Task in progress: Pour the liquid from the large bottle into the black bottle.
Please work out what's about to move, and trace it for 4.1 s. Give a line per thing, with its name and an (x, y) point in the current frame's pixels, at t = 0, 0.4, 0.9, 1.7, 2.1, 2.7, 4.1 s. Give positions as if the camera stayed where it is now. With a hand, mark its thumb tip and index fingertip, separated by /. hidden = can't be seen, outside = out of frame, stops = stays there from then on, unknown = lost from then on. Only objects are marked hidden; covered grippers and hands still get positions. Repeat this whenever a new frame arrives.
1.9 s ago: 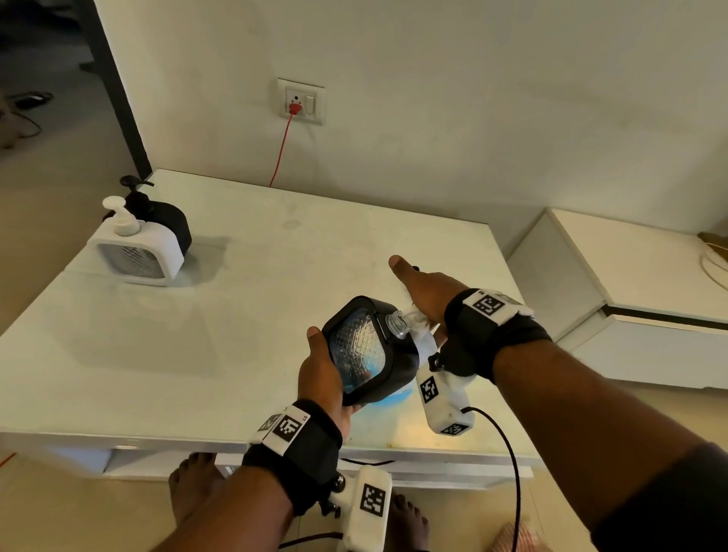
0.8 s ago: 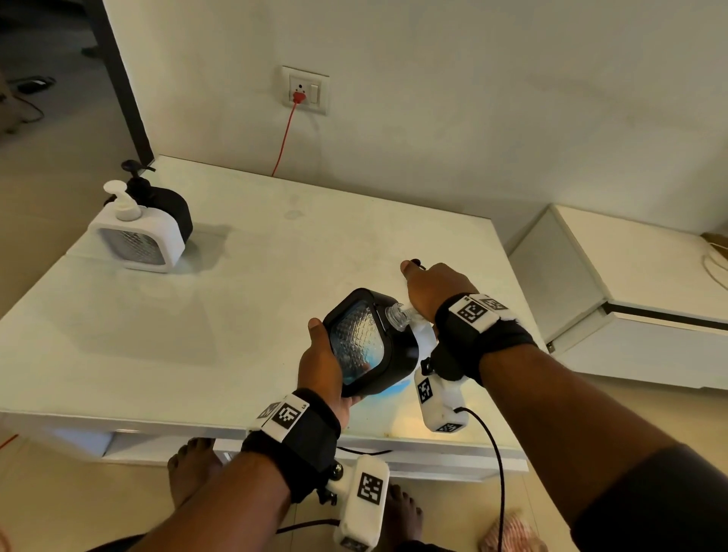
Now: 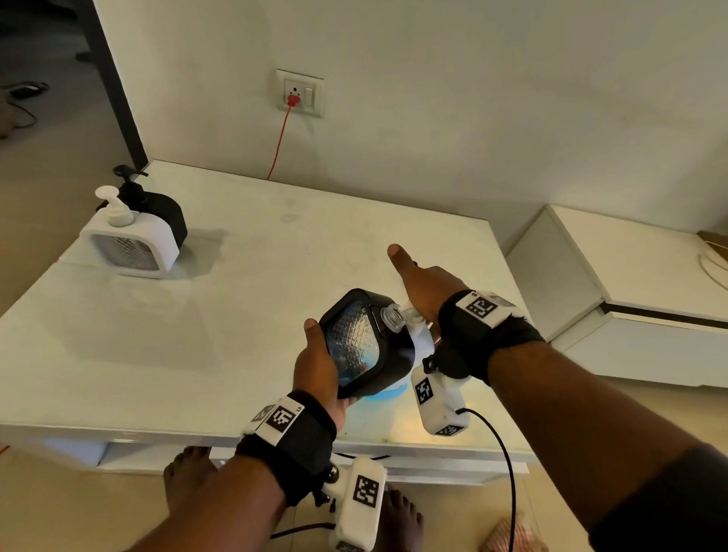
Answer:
right hand: (393, 241)/(411, 285) (397, 254)/(418, 279) (395, 253)/(415, 282) (400, 259)/(413, 282) (388, 237)/(411, 274) (390, 247)/(405, 279) (394, 258)/(418, 280)

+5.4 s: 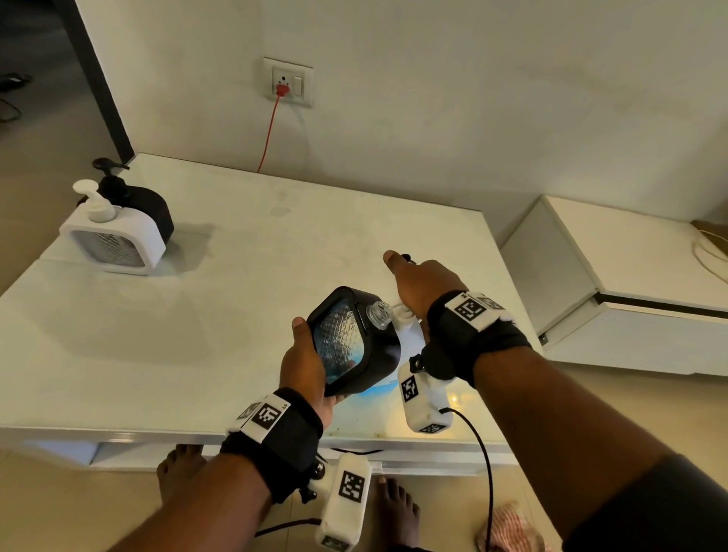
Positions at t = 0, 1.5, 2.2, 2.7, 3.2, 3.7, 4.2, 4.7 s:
right hand: (386, 247)/(408, 272) (380, 251)/(404, 275) (380, 246)/(395, 280) (382, 233)/(398, 276) (381, 244)/(405, 278) (379, 250)/(402, 281) (382, 231)/(395, 273) (378, 241)/(404, 274)

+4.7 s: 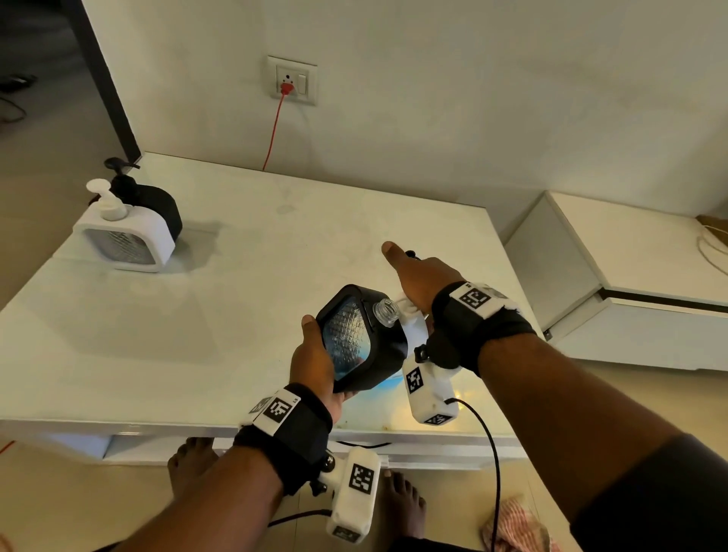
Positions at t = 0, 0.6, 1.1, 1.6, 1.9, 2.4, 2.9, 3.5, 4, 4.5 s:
right hand: (386, 238)/(410, 270) (393, 251)/(418, 267) (390, 244)/(410, 272) (387, 230)/(401, 287) (393, 246)/(418, 267) (382, 229)/(399, 279) (386, 242)/(409, 277) (391, 253)/(417, 273) (388, 244)/(404, 273) (389, 232)/(405, 278)

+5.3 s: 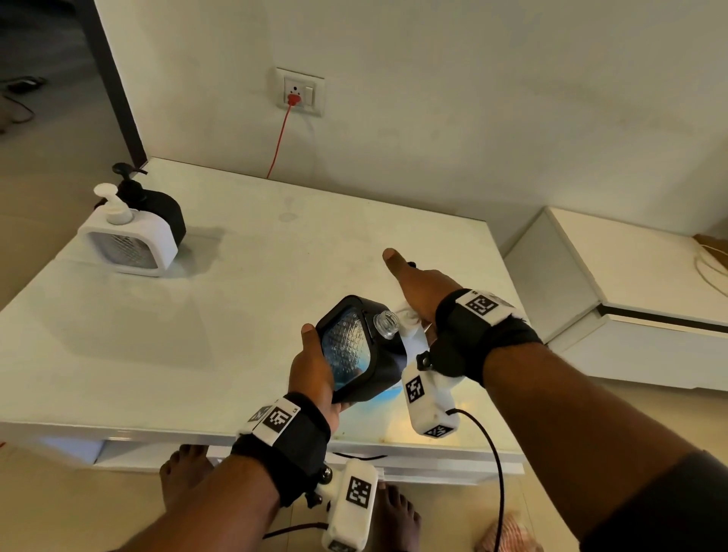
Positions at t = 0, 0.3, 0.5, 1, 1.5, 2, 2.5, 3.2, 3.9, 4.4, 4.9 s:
right hand: (389, 247)/(404, 289) (403, 269)/(416, 280) (392, 263)/(408, 298) (401, 267)/(407, 281) (389, 254)/(408, 304) (395, 266)/(410, 292) (391, 264)/(415, 281) (392, 266)/(419, 276) (398, 265)/(421, 276) (388, 250)/(405, 283) (384, 250)/(402, 295)

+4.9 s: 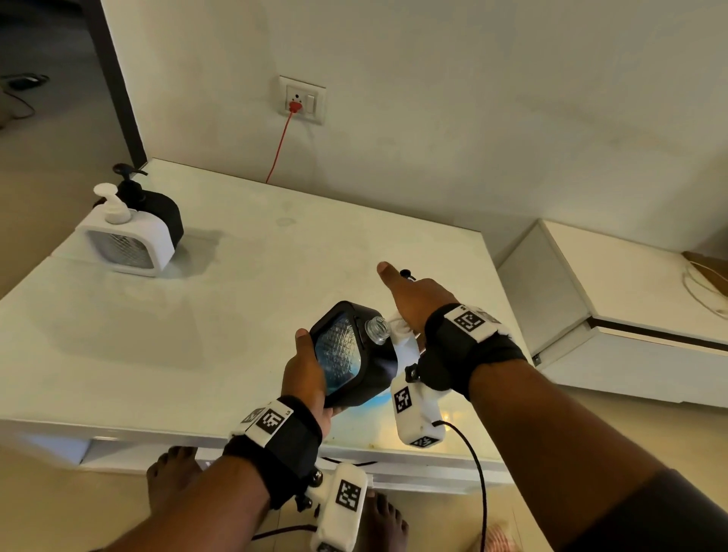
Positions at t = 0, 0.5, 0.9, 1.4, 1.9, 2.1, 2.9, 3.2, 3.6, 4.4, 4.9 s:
right hand: (379, 258)/(395, 302) (393, 275)/(412, 286) (384, 262)/(408, 285) (381, 254)/(406, 282) (393, 275)/(412, 288) (383, 262)/(397, 300) (384, 267)/(383, 300) (396, 277)/(405, 296) (399, 277)/(388, 293) (393, 273)/(411, 292) (386, 261)/(397, 300)

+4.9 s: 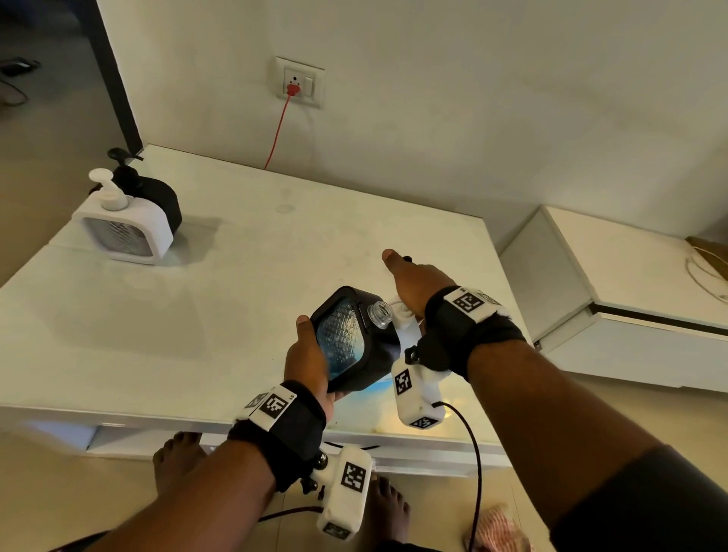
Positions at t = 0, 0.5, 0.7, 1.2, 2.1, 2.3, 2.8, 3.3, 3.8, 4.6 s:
right hand: (387, 247)/(399, 286) (386, 244)/(400, 292) (385, 242)/(394, 296) (383, 242)/(395, 295) (384, 246)/(397, 297) (393, 263)/(403, 286) (389, 241)/(394, 285) (383, 250)/(388, 294) (386, 252)/(403, 283) (388, 261)/(407, 281)

